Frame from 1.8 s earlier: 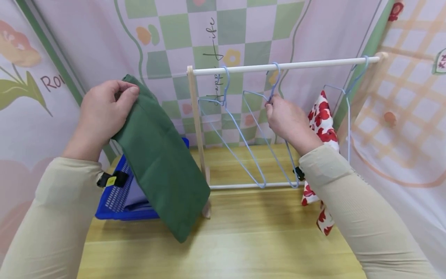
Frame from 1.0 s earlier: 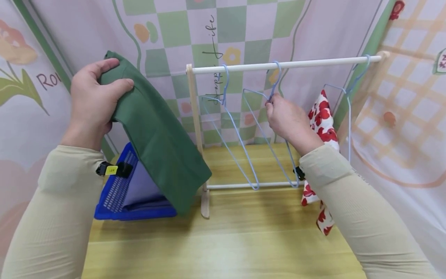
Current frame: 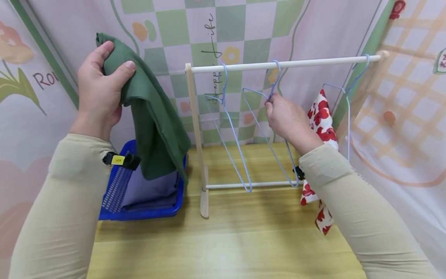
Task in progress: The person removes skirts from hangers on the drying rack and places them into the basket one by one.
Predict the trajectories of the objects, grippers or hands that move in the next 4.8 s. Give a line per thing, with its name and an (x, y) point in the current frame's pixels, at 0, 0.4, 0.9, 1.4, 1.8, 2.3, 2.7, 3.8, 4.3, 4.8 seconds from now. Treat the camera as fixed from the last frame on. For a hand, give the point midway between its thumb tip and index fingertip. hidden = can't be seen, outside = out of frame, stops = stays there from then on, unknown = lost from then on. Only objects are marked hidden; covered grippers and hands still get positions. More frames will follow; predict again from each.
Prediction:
green skirt: (152, 112) (169, 117) (181, 131) (185, 130) (175, 130) (155, 136) (151, 146) (143, 162) (134, 171) (133, 172)
left hand: (133, 52) (148, 49) (160, 65) (163, 69) (149, 80) (122, 97) (113, 107) (105, 140) (103, 146) (104, 146)

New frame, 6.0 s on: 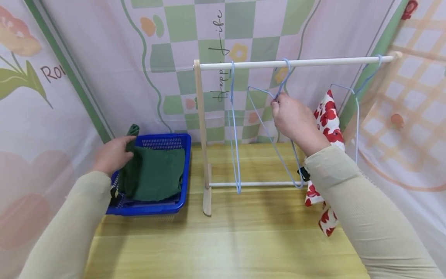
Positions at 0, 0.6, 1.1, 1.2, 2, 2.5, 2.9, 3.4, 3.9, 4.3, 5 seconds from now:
green skirt: (152, 174) (159, 174) (164, 174) stops
light blue wire hanger: (278, 126) (278, 127) (278, 127) (278, 127) (277, 127) (277, 128) (277, 127) (277, 127) (276, 128) (273, 128) (263, 129)
left hand: (144, 144) (164, 153) (174, 160) (174, 162) (177, 169) (180, 169) (181, 169) (180, 170) (181, 172) (182, 174) (183, 177)
right hand: (283, 103) (282, 103) (282, 103) (282, 103) (282, 103) (282, 104) (282, 104) (282, 104) (282, 103) (279, 104) (270, 106)

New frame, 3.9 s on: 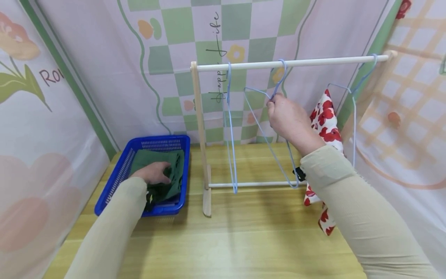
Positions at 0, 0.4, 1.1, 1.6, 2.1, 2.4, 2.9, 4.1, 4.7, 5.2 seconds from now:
green skirt: (164, 174) (165, 173) (164, 173) (147, 171) stops
light blue wire hanger: (230, 132) (230, 132) (230, 132) (230, 132) (230, 132) (230, 132) (230, 132) (233, 137) (225, 137) (222, 139)
light blue wire hanger: (274, 128) (271, 128) (261, 129) (256, 131) (253, 131) (252, 131) (250, 131) (239, 133) (230, 133) (225, 133)
left hand: (180, 173) (182, 175) (182, 179) (186, 169) (197, 149) (205, 137) (217, 129) stops
right hand: (279, 103) (277, 104) (267, 106) (262, 106) (259, 106) (258, 107) (256, 107) (238, 108) (231, 109) (226, 109)

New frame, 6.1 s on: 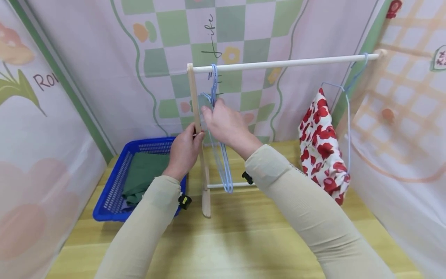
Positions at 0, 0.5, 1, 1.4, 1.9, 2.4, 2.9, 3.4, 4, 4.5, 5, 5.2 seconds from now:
light blue wire hanger: (218, 139) (219, 139) (220, 139) (219, 138) (214, 131) stops
right hand: (219, 107) (221, 105) (220, 103) (219, 104) (225, 100) (245, 97) (260, 97) (274, 102) (309, 92) (354, 89) (356, 111) (352, 112)

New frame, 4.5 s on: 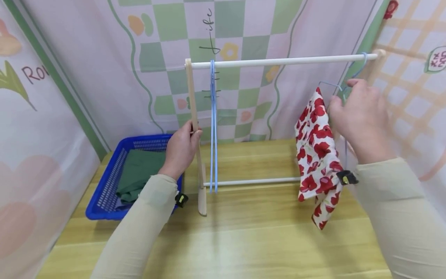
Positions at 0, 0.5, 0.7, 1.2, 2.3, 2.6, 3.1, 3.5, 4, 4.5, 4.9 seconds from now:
light blue wire hanger: (344, 105) (344, 105) (344, 105) (342, 110) (334, 112) (332, 113) (326, 114) (320, 114) (313, 114) (306, 114) (301, 115)
red and white floral skirt: (318, 154) (318, 154) (318, 154) (318, 154) (308, 155) (306, 156) (302, 157) (298, 158) (293, 158) (289, 160) (285, 161)
right hand: (352, 89) (353, 111) (349, 112) (352, 101) unknown

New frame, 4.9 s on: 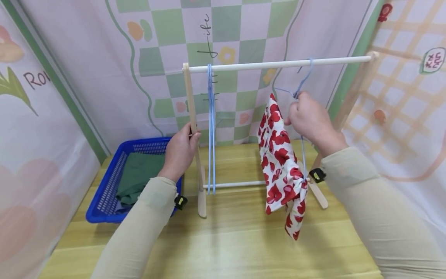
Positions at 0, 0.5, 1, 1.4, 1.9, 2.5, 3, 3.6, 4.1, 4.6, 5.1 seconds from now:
light blue wire hanger: (297, 116) (292, 117) (283, 117) (277, 117) (270, 118) (262, 118) stops
red and white floral skirt: (281, 162) (276, 162) (269, 163) (264, 162) (258, 161) (252, 162) stops
left hand: (209, 132) (209, 132) (209, 132) (209, 133) (209, 132) (208, 132) (208, 131) (208, 130) (207, 131) (201, 139) (222, 165)
right hand: (304, 99) (298, 100) (288, 102) (280, 102) (273, 102) (265, 103) stops

